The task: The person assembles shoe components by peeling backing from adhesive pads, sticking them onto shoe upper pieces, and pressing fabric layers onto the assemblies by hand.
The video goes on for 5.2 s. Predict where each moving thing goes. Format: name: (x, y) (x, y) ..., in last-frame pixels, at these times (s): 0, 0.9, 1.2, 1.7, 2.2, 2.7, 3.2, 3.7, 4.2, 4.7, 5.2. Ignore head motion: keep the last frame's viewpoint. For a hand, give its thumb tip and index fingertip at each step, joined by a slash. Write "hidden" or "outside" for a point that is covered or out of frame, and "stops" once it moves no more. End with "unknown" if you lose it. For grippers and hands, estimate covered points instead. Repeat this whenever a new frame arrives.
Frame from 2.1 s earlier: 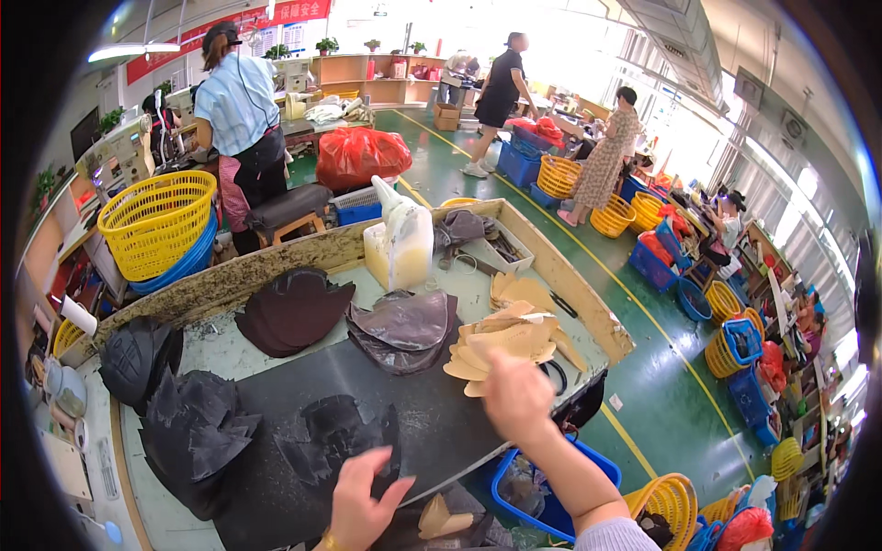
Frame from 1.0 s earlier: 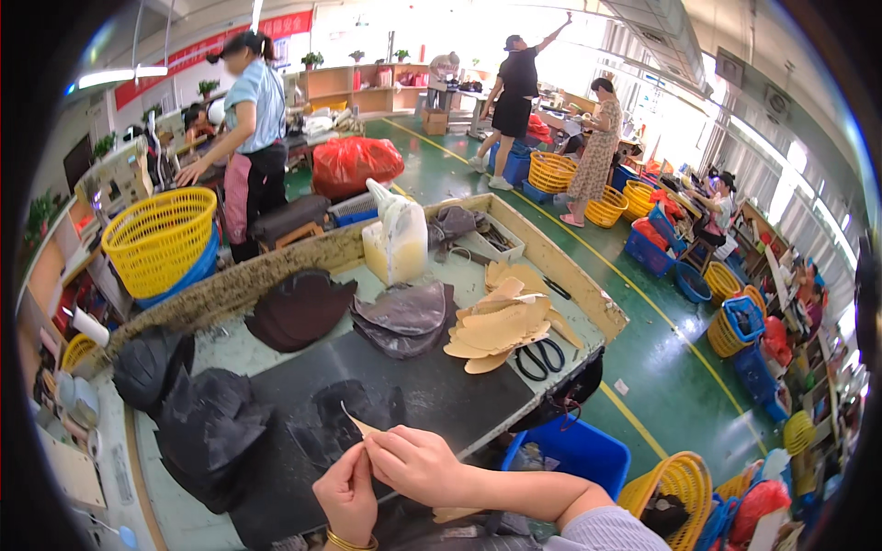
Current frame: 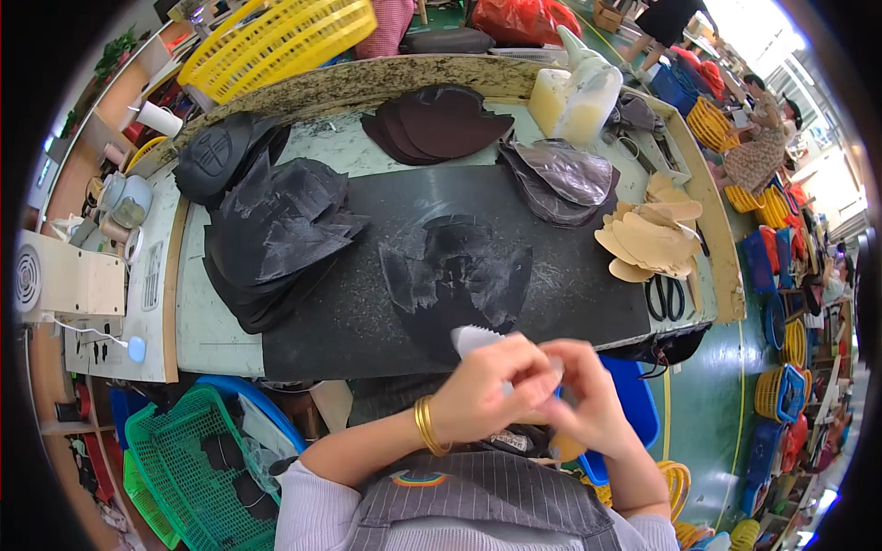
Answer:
white serrated adhesive pad: (480, 344) (464, 315) (479, 315) (453, 317) stops
maroon fabric piece: (562, 172) (562, 172) (582, 174) (517, 255) (428, 250) (418, 281) (434, 291) (498, 293) (512, 325) (526, 359) (496, 352)
clear plastic backing film: (562, 172) (562, 172) (582, 174) (521, 258) (451, 249) (453, 273) (476, 283) (498, 293) (586, 417) (577, 404) (568, 391)
left hand: (546, 385)/(540, 378) (448, 336)/(446, 296) (501, 381)/(498, 329) (498, 263)/(504, 259) (453, 268)/(470, 261) (458, 290)/(470, 287) (478, 315)/(464, 322) (468, 301)/(485, 301) (538, 361)/(551, 346) (449, 336)/(514, 354) (447, 333)/(452, 325)
right hand: (530, 400)/(546, 349) (533, 295)/(546, 270) (580, 199)/(582, 198) (524, 220)/(529, 209) (481, 288)/(466, 261) (485, 306)/(477, 283) (475, 318)/(479, 310) (487, 334)/(487, 330) (592, 400)/(575, 389) (585, 324)/(538, 312) (588, 336)/(555, 329)

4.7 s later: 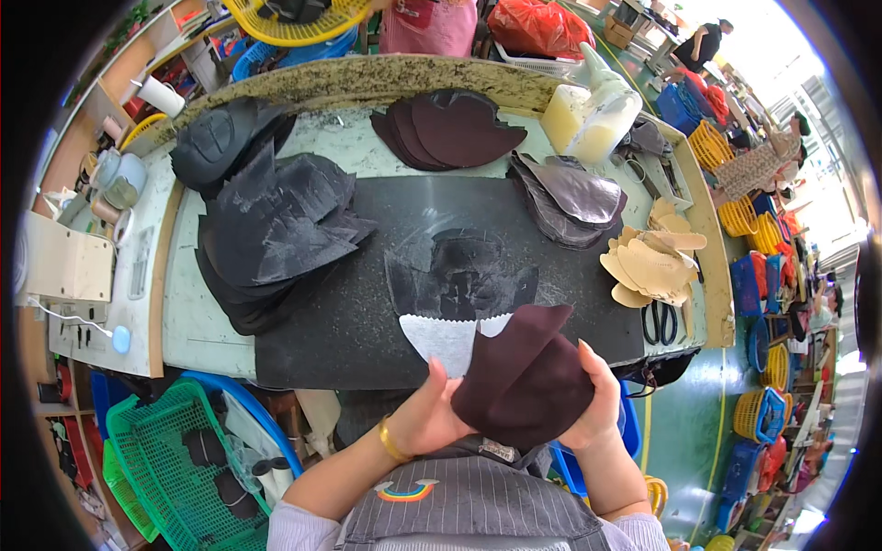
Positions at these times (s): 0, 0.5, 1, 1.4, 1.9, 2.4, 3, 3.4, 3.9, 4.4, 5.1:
maroon fabric piece: (524, 379) (492, 369) (464, 301) (461, 303) (468, 309) (460, 302) (461, 302) (463, 302) (462, 286) (464, 290) (463, 282)
left hand: (447, 353)/(509, 372) (444, 349)/(449, 340) (408, 288)/(405, 293) (406, 295)/(396, 288) (470, 322)/(481, 296) (476, 339)/(478, 309) (470, 351)/(474, 318) (434, 376)/(442, 326) (475, 353)/(474, 304) (458, 339)/(468, 315) (439, 318)/(444, 304)
right hand: (583, 347)/(537, 332) (582, 357)/(550, 347) (515, 294)/(508, 287) (509, 306)/(505, 298) (509, 303)/(508, 298) (520, 295)/(530, 294) (525, 297)/(536, 294) (526, 371)/(517, 352) (501, 317)/(499, 299) (500, 339)/(492, 316) (492, 315)/(495, 312)

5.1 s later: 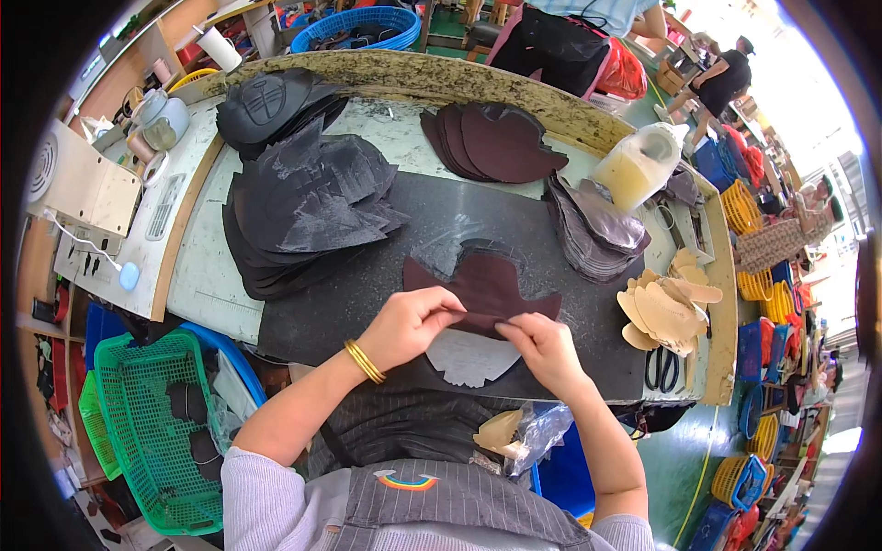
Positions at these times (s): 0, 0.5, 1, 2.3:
maroon fabric piece: (484, 292) (479, 312) (484, 307) (467, 316)
left hand: (453, 323)/(461, 309) (429, 360)/(446, 348) (439, 295)/(442, 278) (314, 275)/(304, 224)
right hand: (505, 330)/(509, 328) (509, 377)/(498, 349) (440, 389)/(439, 326) (438, 325)/(461, 274)

